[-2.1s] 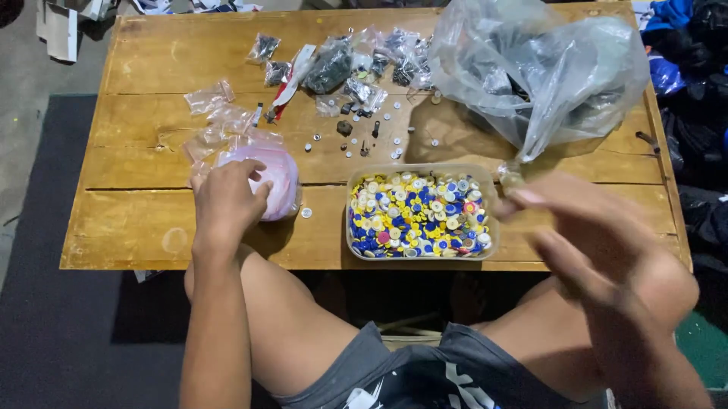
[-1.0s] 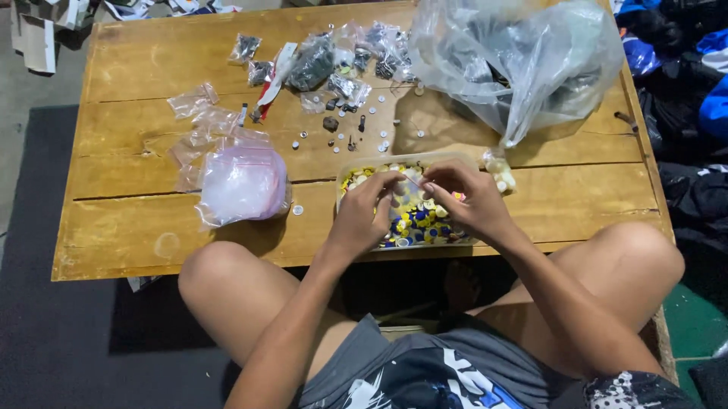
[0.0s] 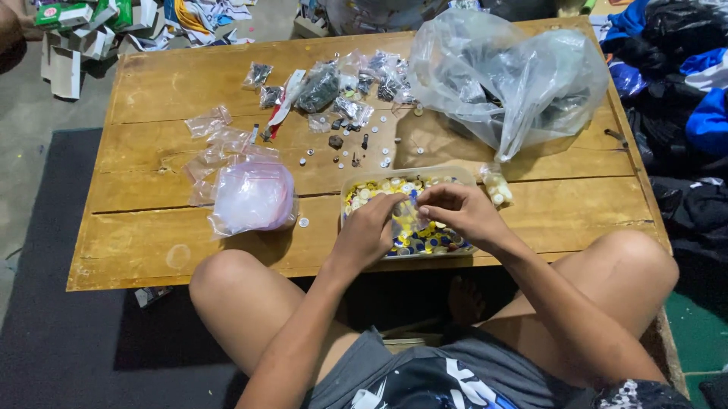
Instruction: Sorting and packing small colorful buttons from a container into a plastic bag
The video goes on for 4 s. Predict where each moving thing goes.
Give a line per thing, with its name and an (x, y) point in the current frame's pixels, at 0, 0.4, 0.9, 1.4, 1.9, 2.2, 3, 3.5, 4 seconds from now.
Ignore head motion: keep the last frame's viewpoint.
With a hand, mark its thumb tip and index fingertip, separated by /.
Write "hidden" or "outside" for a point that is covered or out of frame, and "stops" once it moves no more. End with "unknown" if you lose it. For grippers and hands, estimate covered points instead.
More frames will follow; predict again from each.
small clear zip bag: (406, 212) (402, 219) (406, 222) (406, 218) (396, 203) (389, 206) (397, 211) (401, 216) (381, 203)
left hand: (386, 216)/(408, 199) (384, 216)/(405, 200) (422, 238)/(416, 191) (416, 232)/(415, 200) (403, 219)/(402, 184) (400, 220)/(397, 181) (401, 226)/(399, 188) (405, 232)/(407, 198) (402, 205)/(392, 179)

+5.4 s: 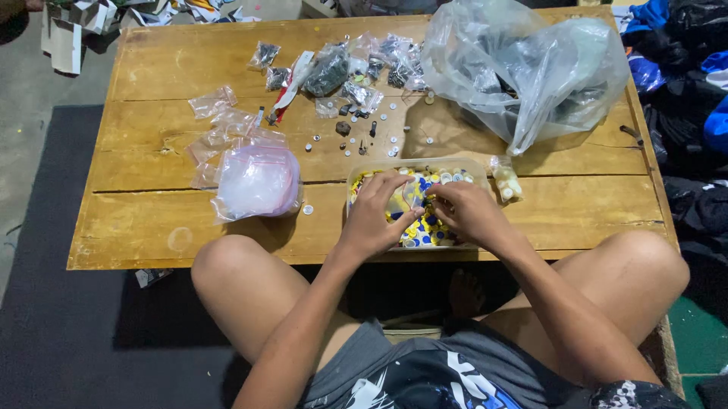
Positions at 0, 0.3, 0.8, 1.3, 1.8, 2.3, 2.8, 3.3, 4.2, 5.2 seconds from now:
small clear zip bag: (404, 198) (406, 202) (408, 202) (412, 207) (401, 198) (408, 201) (412, 202) (416, 192) (416, 175) (412, 194)
left hand: (417, 214)/(414, 179) (415, 217)/(415, 184) (411, 217)/(410, 186) (415, 223)/(416, 189) (416, 208)/(411, 181) (421, 209)/(420, 185) (419, 217)/(419, 179) (426, 216)/(421, 162) (404, 186)/(396, 166) (407, 196)/(399, 189)
right hand: (434, 207)/(429, 200) (436, 205)/(433, 198) (433, 196)/(423, 187) (429, 203)/(419, 192) (436, 195)/(426, 184) (439, 191)/(433, 185) (434, 199)/(426, 190) (440, 196)/(429, 190) (440, 192)/(431, 185) (432, 203)/(419, 188)

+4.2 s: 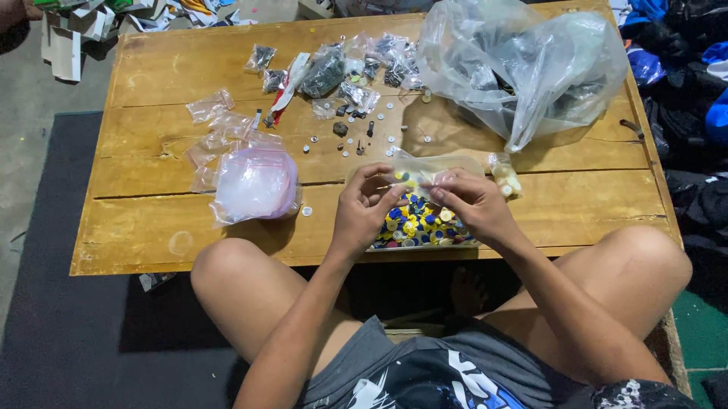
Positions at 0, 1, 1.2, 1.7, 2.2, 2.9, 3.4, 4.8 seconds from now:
small clear zip bag: (412, 175) (409, 194) (410, 193) (411, 197) (412, 199) (397, 182) (408, 188) (422, 185)
left hand: (400, 186)/(392, 166) (404, 196)/(396, 189) (405, 196)/(399, 186) (413, 203)/(403, 192) (414, 200)/(398, 194) (390, 181)/(381, 171) (402, 187)/(396, 178) (390, 187)/(389, 170)
right hand: (437, 191)/(427, 184) (429, 202)/(416, 187) (433, 203)/(417, 184) (423, 206)/(417, 195) (420, 203)/(422, 202) (454, 172)/(449, 167) (440, 196)/(439, 185) (456, 193)/(452, 189)

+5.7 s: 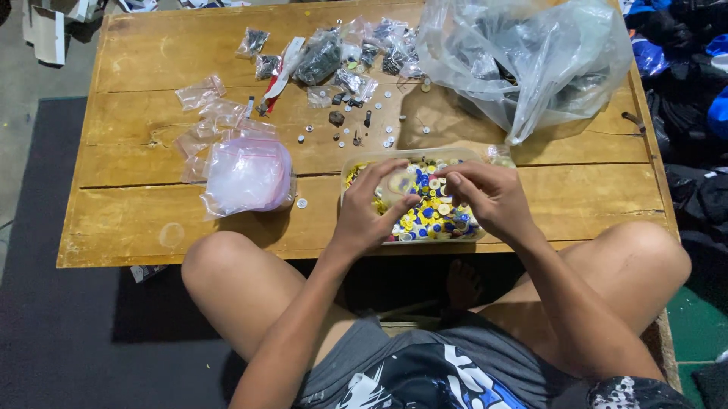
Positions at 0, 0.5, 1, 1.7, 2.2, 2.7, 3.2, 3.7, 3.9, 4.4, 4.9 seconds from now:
small clear zip bag: (397, 185) (389, 184) (393, 190) (411, 199) (401, 195) (389, 193) (403, 190) (414, 201) (413, 198) (406, 193) (406, 192)
left hand: (419, 201)/(411, 166) (413, 195)/(400, 155) (416, 200)/(405, 157) (423, 213)/(418, 176) (426, 199)/(413, 170) (413, 194)/(398, 165) (425, 200)/(411, 166) (426, 218)/(421, 179) (429, 215)/(420, 176) (424, 199)/(418, 169) (425, 202)/(415, 168)
right hand: (447, 178)/(435, 178) (416, 226)/(415, 215) (427, 206)/(419, 200) (434, 190)/(428, 182) (448, 177)/(435, 167) (428, 221)/(420, 207) (436, 198)/(426, 188) (432, 195)/(431, 182) (431, 196)/(428, 183) (436, 194)/(430, 186) (438, 211)/(436, 200)

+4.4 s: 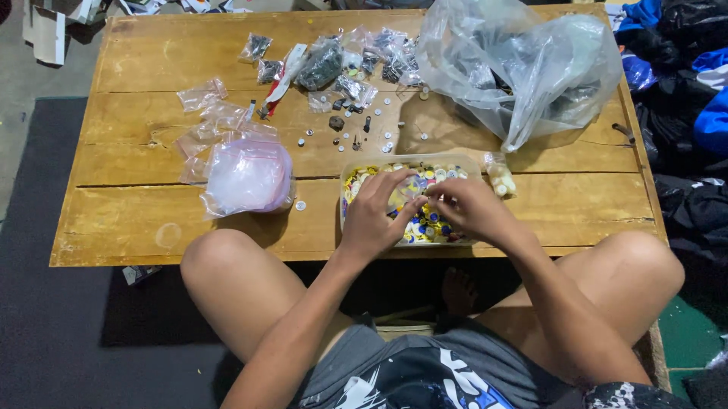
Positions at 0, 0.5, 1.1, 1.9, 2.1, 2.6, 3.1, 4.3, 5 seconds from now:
small clear zip bag: (405, 194) (405, 194) (410, 198) (409, 198) (406, 196) (410, 195) (414, 197) (408, 195) (382, 181)
left hand: (423, 201)/(418, 171) (424, 204)/(414, 170) (416, 207)/(412, 176) (422, 202)/(422, 180) (425, 200)/(422, 176) (427, 204)/(424, 177) (422, 211)/(419, 178) (420, 200)/(418, 178) (405, 179)/(391, 157)
right hand: (434, 196)/(429, 189) (436, 214)/(433, 203) (437, 197)/(426, 188) (434, 195)/(427, 188) (430, 214)/(424, 204) (433, 216)/(432, 206) (440, 195)/(431, 187) (443, 182)/(436, 172) (420, 211)/(408, 203)

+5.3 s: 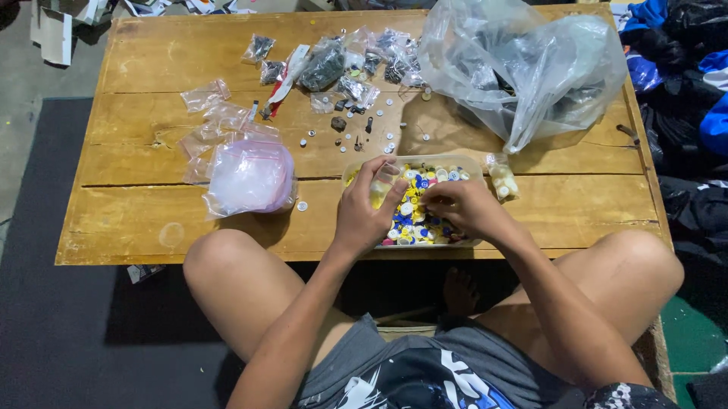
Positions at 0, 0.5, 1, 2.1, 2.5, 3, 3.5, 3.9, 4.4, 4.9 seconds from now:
small clear zip bag: (383, 185) (387, 185) (388, 187) (401, 191) (412, 201) (402, 193) (401, 192) (402, 192) (412, 202) (414, 203)
left hand: (407, 182)/(393, 159) (408, 184)/(396, 161) (412, 187)/(400, 163) (420, 199)/(408, 169) (419, 217)/(416, 181) (418, 196)/(411, 174) (419, 199)/(407, 171) (421, 200)/(409, 172) (423, 212)/(417, 179) (428, 212)/(422, 182)
right hand: (429, 210)/(419, 201) (433, 195)/(425, 183) (435, 191)/(426, 190) (440, 201)/(430, 190) (436, 196)/(429, 186) (436, 205)/(430, 196) (441, 211)/(430, 203) (443, 214)/(435, 201) (438, 197)/(433, 187) (433, 194)/(425, 185)

